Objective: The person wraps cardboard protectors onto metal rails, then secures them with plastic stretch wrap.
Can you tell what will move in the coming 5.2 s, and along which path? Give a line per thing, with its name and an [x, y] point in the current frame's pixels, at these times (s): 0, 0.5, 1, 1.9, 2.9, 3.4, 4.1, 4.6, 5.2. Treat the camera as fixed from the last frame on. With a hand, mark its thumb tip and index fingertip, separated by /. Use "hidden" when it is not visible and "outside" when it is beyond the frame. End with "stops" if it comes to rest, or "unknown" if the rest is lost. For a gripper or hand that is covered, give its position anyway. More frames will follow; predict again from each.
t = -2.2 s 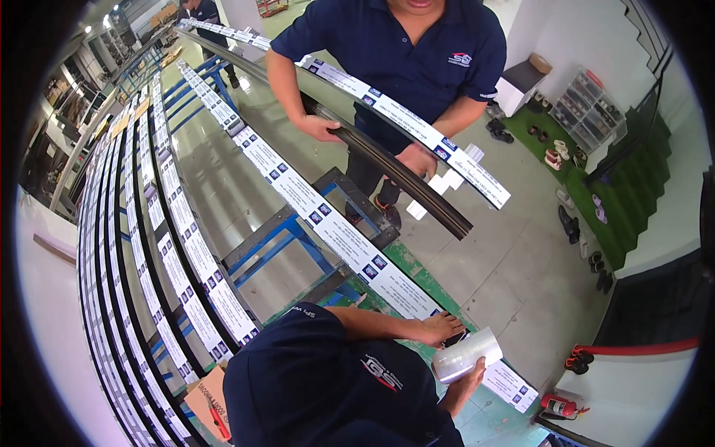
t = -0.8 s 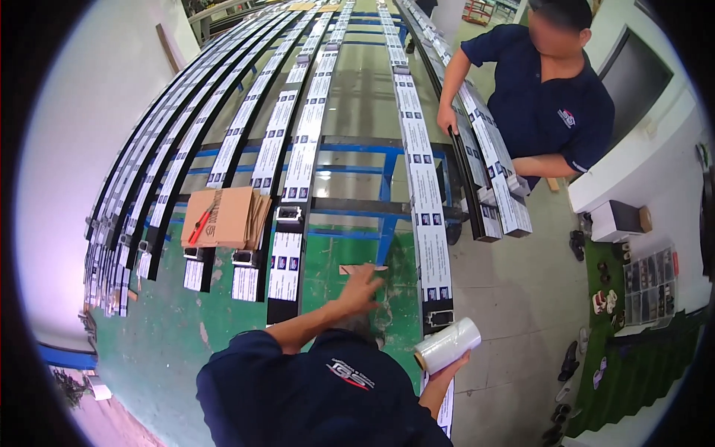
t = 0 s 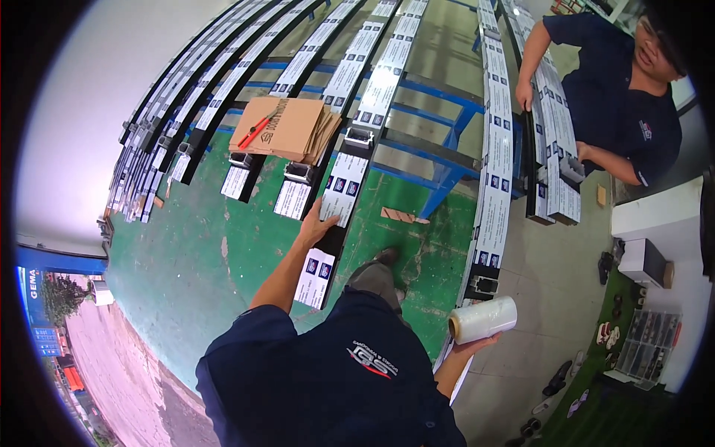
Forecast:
roll of clear stretch wrap: [484, 320] [483, 320] [482, 321] [472, 317] [431, 317] [403, 328] [424, 342] [446, 355] [439, 360]
black metal rail with white label tape: [377, 101] [372, 106] [371, 111] [381, 91] [374, 86] [380, 88] [424, 97] [414, 104] [408, 117]
left hand: [338, 220]/[319, 196] [322, 214]/[314, 207] [309, 206]/[284, 184] [316, 223]/[320, 230] [323, 266]/[324, 265] [328, 268]/[330, 268] [388, 292]/[367, 276] [375, 293]/[353, 275] [380, 290]/[377, 282]
right hand: [502, 328]/[496, 305] [502, 329]/[497, 306] [502, 329]/[496, 306] [494, 326]/[485, 303] [454, 323]/[442, 306] [426, 333]/[413, 315] [447, 352]/[435, 331] [469, 366]/[459, 345] [463, 367]/[452, 347]

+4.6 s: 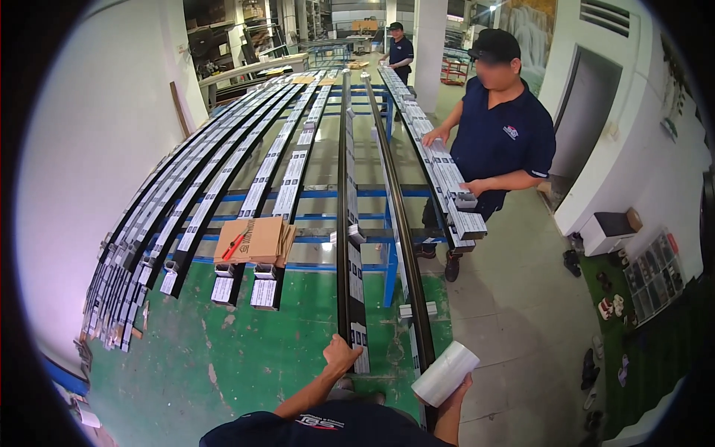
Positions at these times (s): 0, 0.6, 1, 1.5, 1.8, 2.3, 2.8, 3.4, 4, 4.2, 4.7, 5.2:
roll of clear stretch wrap: [446, 373] [440, 378] [424, 374] [324, 342] [272, 306] [241, 258] [259, 273] [223, 240] [168, 238] [179, 239] [187, 232] [193, 223]
stack of cardboard sheets: [254, 241] [254, 241] [254, 241] [254, 241] [254, 241] [252, 240] [265, 251] [225, 224] [181, 239] [184, 238] [186, 243] [178, 232]
red utility knife: [236, 244] [236, 244] [236, 244] [236, 244] [236, 244] [233, 243] [243, 253] [206, 227] [166, 242] [167, 240] [169, 247] [162, 231]
black metal rail with white label tape: [347, 201] [346, 211] [362, 213] [381, 193] stops
left hand: [363, 350]/[339, 342] [365, 340]/[361, 344] [382, 352]/[376, 349] [230, 280]/[235, 282] [220, 247]/[220, 257] [241, 234]/[238, 233] [261, 236]/[270, 231] [220, 214]/[226, 214] [174, 230]/[179, 228] [176, 228]/[182, 227] [171, 229]/[172, 223] [187, 235]/[203, 225]
right hand: [470, 371]/[452, 361] [464, 372]/[446, 363] [452, 370]/[432, 358] [351, 340]/[332, 324] [295, 302]/[284, 291] [260, 254]/[254, 254] [273, 272]/[271, 267] [236, 234]/[235, 234] [179, 232]/[174, 242] [188, 233]/[186, 244] [191, 232]/[200, 234] [194, 226]/[210, 223]

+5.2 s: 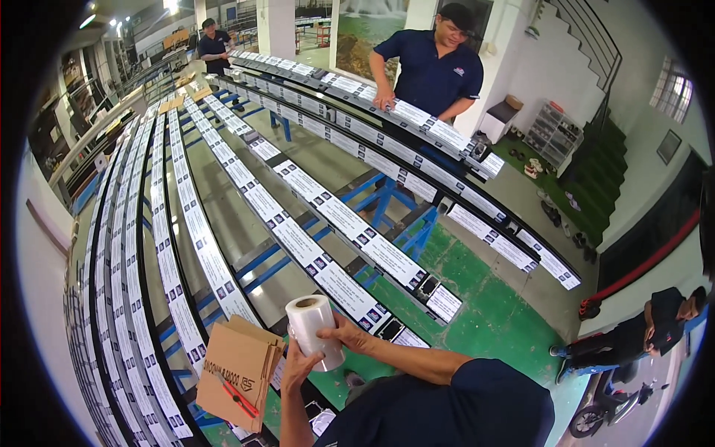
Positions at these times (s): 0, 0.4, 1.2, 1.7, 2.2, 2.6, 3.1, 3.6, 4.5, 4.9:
roll of clear stretch wrap: [315, 332] [333, 311] [334, 266] [332, 277] stops
red utility knife: [237, 396] [237, 396] [237, 396] [237, 396] [237, 396] [228, 390] [197, 402] [196, 403] [199, 403] [193, 400]
left hand: [324, 354]/[303, 325] [350, 335]/[322, 304] [346, 288]/[315, 266] [334, 317]/[311, 301] [245, 387]/[233, 390] [244, 395]/[238, 399] [210, 405]/[202, 408] stops
right hand: [320, 334]/[311, 313] [346, 336]/[343, 297] [478, 220]/[495, 203] [445, 258]/[464, 235] [403, 311]/[400, 296] [401, 296]/[401, 275] [334, 343]/[329, 321] [265, 360]/[263, 340] [260, 360]/[259, 338] [257, 343]/[260, 343]

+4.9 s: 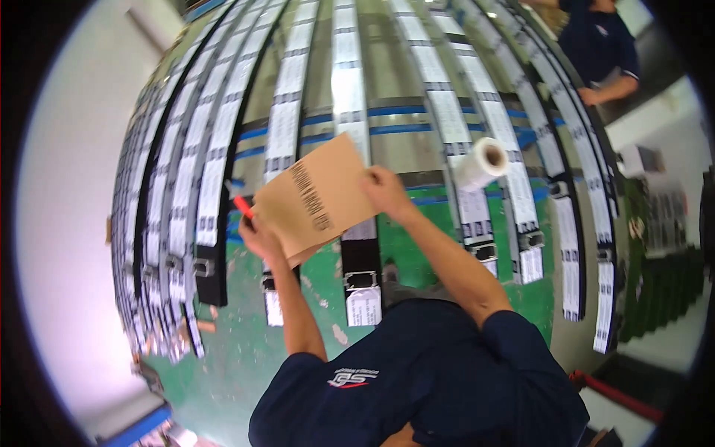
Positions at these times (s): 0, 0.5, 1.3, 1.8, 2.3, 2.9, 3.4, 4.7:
red utility knife: [242, 206] [291, 206] [290, 210] [290, 210] [290, 210] [290, 210] [290, 210] hidden
printed cardboard sheet: [315, 197] [412, 157] [515, 263] [516, 261] [491, 265] [448, 271] [571, 183] [601, 235]
black metal rail with white label tape: [499, 123] [499, 123] [499, 123] [499, 123] [515, 141] [502, 142] [503, 132] [503, 132]
black metal rail with white label tape: [450, 123] [450, 123] [450, 123] [450, 123] [438, 107] [413, 109] [460, 67] [460, 67]
left hand: [255, 216]/[246, 214] [298, 219]/[274, 207] [491, 261]/[484, 265] [497, 255]/[487, 256] [469, 258]/[461, 263] [430, 270]/[422, 273] [542, 181]/[537, 188] [577, 215]/[568, 218]
right hand: [362, 179]/[363, 181] [476, 176]/[471, 172] [516, 265]/[529, 258] [514, 262]/[524, 248] [518, 271]/[544, 248] [519, 274]/[544, 251] [564, 216]/[560, 209] [603, 250]/[601, 239]

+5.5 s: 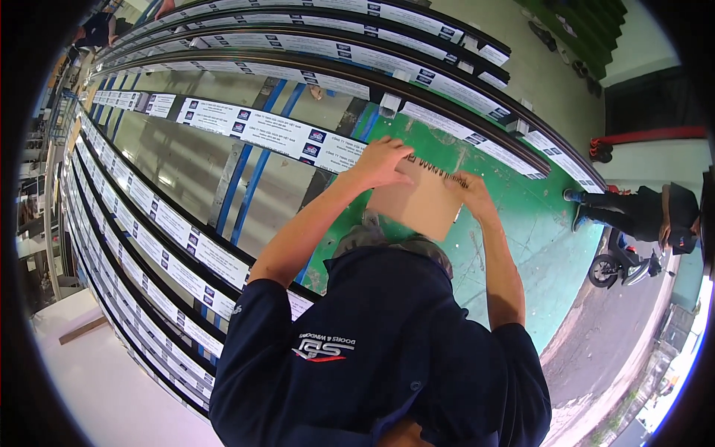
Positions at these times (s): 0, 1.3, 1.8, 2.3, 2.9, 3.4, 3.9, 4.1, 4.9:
printed cardboard sheet: [418, 194] [415, 192] [423, 198] [415, 193] [419, 190] [426, 192] [428, 190] [427, 189] [427, 173]
left hand: [407, 182]/[412, 156] [405, 202]/[416, 166] [406, 202]/[418, 166] [406, 202]/[417, 166] [411, 204]/[419, 164] [409, 211]/[424, 172] [410, 208]/[421, 173] [410, 207]/[420, 172] [408, 198]/[420, 164]
right hand: [447, 182]/[448, 183] [416, 201]/[427, 167] [407, 159]/[411, 176] [417, 208]/[437, 169] [416, 204]/[436, 169] [416, 206]/[436, 172] [419, 205]/[437, 168] [417, 204]/[435, 167] [425, 195]/[431, 153]

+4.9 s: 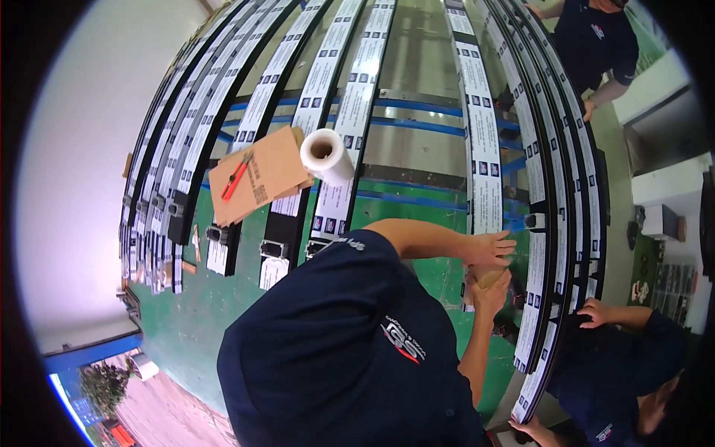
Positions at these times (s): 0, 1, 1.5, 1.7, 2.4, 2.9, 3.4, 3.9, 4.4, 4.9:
roll of clear stretch wrap: [327, 156] [402, 155] [498, 255] [506, 238] [491, 272] [500, 274] [486, 276] [496, 277] [495, 292] [476, 315]
printed cardboard sheet: [487, 275] [480, 261] [449, 261] [452, 261] [448, 276] [458, 276] [450, 284] [450, 284] [450, 284] [465, 267]
left hand: [466, 265]/[500, 264] [373, 137]/[381, 137] [494, 225]/[497, 230] [506, 218]/[507, 225] [487, 250]/[497, 252] [492, 252]/[503, 254] [481, 252]/[491, 254] [491, 253]/[503, 255] [490, 270]/[508, 273] [495, 276]/[496, 282]
right hand: [472, 279]/[508, 270] [480, 278]/[513, 268] [472, 276]/[493, 280] [477, 285]/[483, 293] [481, 300]/[489, 301] [491, 305]/[496, 303] [517, 310]/[515, 310] [511, 325]/[503, 318] [507, 303]/[498, 297] [487, 338]/[488, 315]

